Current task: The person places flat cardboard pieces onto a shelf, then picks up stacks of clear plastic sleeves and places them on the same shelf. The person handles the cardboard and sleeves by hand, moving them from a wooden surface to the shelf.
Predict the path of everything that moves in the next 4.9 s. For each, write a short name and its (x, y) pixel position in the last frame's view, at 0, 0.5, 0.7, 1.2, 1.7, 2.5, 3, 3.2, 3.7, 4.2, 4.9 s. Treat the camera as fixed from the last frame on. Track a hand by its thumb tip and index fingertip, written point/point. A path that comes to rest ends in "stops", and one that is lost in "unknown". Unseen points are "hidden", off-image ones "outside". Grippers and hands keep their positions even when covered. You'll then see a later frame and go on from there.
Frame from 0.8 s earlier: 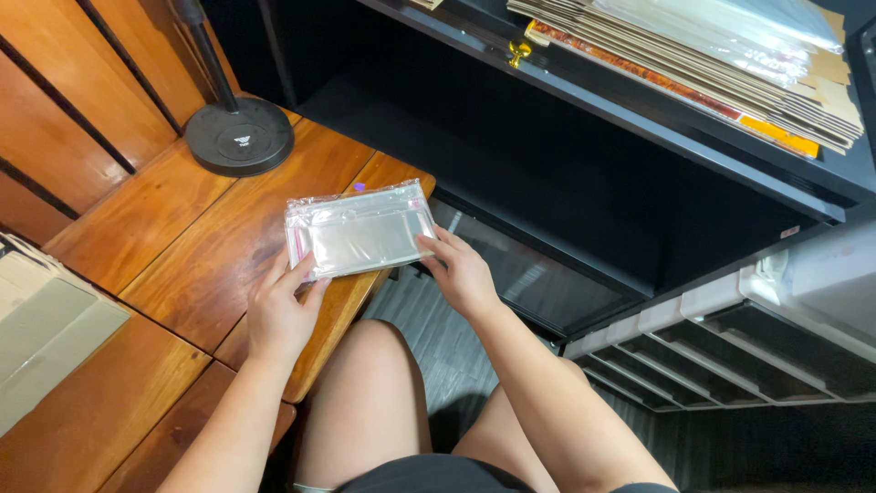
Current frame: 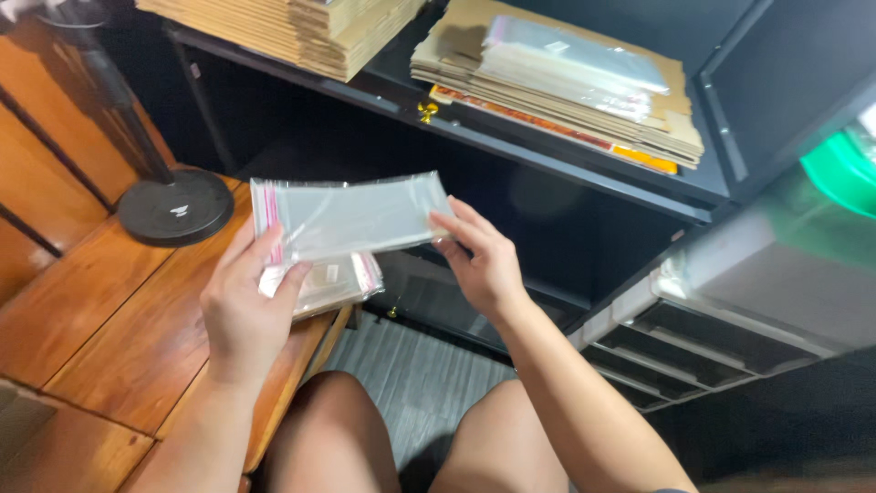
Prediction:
clear plastic sleeve stack with pink strip: (353, 218) (535, 29) (580, 4) (587, 21) (574, 46) (576, 76) stops
clear plastic sleeve stack with white label: (328, 281) (328, 281) (328, 281) (328, 281) (328, 281) (328, 281) (328, 281) (328, 281) (253, 279) (253, 271) (255, 272)
left hand: (306, 264)/(277, 225) (456, 75)/(440, 6) (498, 34)/outside (521, 31)/outside (515, 50)/(497, 25) (315, 232)/(303, 202) (267, 330)/(237, 298) (274, 335)/(240, 292) (271, 332)/(257, 299) stops
right hand: (437, 238)/(433, 215) (618, 96)/(627, 61) (652, 66)/(665, 35) (648, 63)/(654, 47) (632, 88)/(631, 72) (473, 203)/(472, 187) (367, 298)/(364, 262) (354, 306)/(352, 259) (347, 306)/(350, 266) stops

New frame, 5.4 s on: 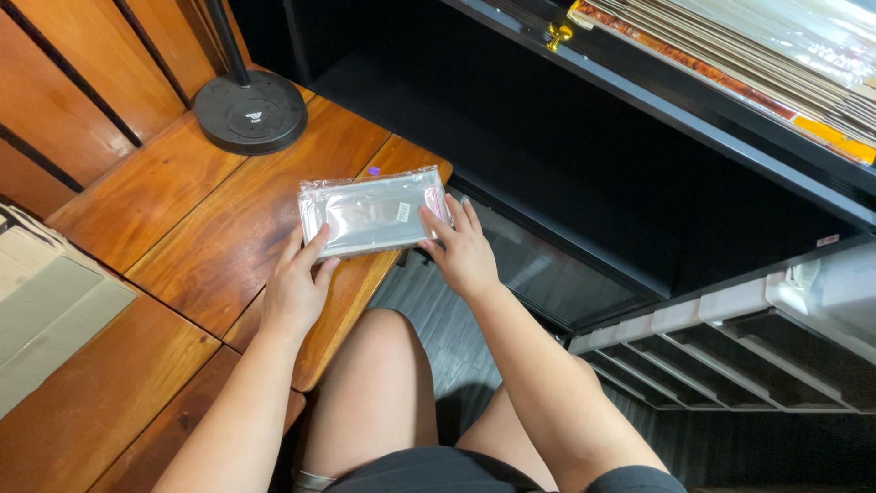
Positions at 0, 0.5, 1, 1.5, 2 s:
clear plastic sleeve stack with white label: (375, 216) (376, 221) (374, 224) (391, 221) (537, 56)
left hand: (337, 263)/(329, 226) (337, 266)/(331, 232) (341, 271)/(333, 244) (348, 258)/(340, 230) (479, 92)/(479, 41)
right hand: (420, 243)/(423, 210) (420, 251)/(425, 217) (433, 255)/(432, 233) (461, 241)/(460, 221) (666, 120)/(691, 84)

